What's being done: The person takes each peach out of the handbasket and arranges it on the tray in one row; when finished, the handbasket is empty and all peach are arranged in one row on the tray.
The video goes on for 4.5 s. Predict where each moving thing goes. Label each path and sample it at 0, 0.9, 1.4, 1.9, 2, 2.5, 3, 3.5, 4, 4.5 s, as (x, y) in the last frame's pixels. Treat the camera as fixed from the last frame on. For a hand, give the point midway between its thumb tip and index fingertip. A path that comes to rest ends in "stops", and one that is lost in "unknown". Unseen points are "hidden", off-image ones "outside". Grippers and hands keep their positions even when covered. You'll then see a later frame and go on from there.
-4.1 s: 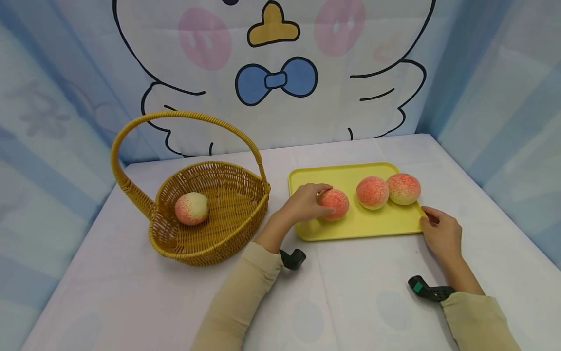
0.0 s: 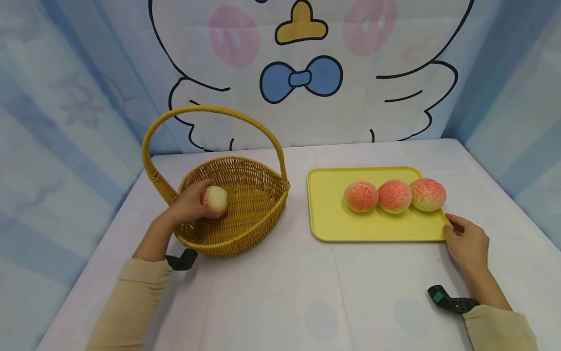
cream and pink peach: (213, 201) (219, 201) (228, 195) (261, 196) (271, 194) (312, 203) (326, 211) (324, 213) (326, 219) (333, 219)
left hand: (220, 196) (225, 200) (236, 195) (269, 196) (279, 195) (318, 203) (331, 210) (330, 213) (331, 216) (336, 218)

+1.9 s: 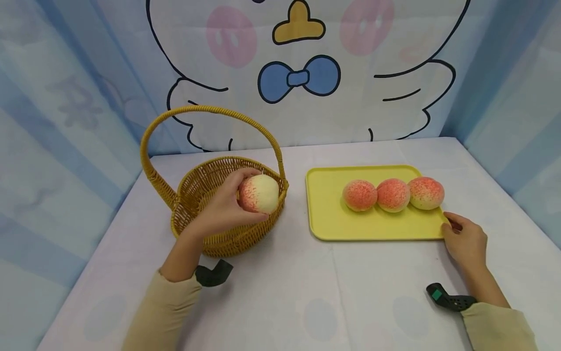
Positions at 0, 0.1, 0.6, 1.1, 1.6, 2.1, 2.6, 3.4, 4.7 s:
cream and pink peach: (259, 195) (269, 194) (311, 202) (325, 210) (323, 213) (325, 218) (332, 218) (339, 219) hidden
left hand: (267, 195) (277, 195) (316, 202) (330, 209) (329, 212) (330, 216) (335, 217) (344, 218) unknown

